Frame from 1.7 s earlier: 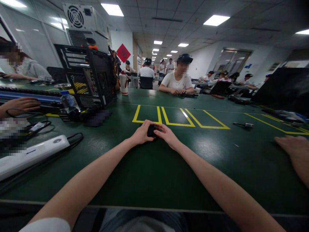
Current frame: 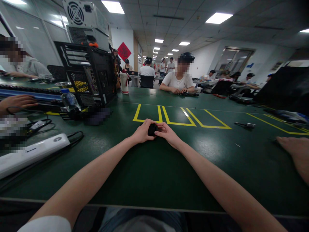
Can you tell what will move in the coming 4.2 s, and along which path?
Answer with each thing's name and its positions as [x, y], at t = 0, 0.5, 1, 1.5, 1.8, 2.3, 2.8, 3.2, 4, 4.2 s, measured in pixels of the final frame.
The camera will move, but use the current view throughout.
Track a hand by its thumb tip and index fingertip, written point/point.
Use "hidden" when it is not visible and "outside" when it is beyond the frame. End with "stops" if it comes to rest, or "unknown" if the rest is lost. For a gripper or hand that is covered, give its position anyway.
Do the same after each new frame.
black computer mouse: [152, 130] [152, 130] [152, 130] [152, 130] [152, 130] [152, 130] [152, 130] [152, 130] [146, 127] [147, 127]
left hand: [155, 137]/[156, 124] [155, 137]/[156, 124] [155, 137]/[156, 124] [155, 137]/[156, 124] [155, 137]/[156, 123] [155, 137]/[156, 124] [155, 137]/[156, 124] [154, 137]/[156, 123] [152, 133]/[149, 123] [152, 133]/[149, 123]
right hand: [156, 132]/[156, 126] [156, 132]/[156, 126] [156, 131]/[156, 125] [156, 132]/[157, 126] [156, 133]/[155, 125] [156, 132]/[156, 125] [157, 131]/[157, 126] [157, 134]/[157, 126] [165, 132]/[161, 125] [163, 133]/[161, 126]

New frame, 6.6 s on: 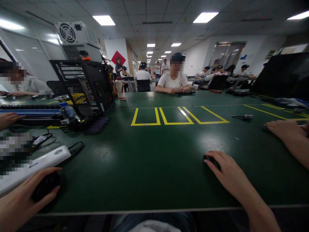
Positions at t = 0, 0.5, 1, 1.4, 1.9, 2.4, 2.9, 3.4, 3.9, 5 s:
black computer mouse: hidden hidden [57, 179] [144, 137] [154, 128] [150, 133] stops
black mouse cover: [211, 162] [226, 164] [205, 160] [168, 149] hidden hidden hidden hidden hidden hidden
right hand: [207, 161]/[205, 156] [215, 160]/[219, 146] [209, 161]/[200, 150] [167, 150]/[162, 145] [155, 127]/[155, 124] [152, 133]/[151, 128] stops

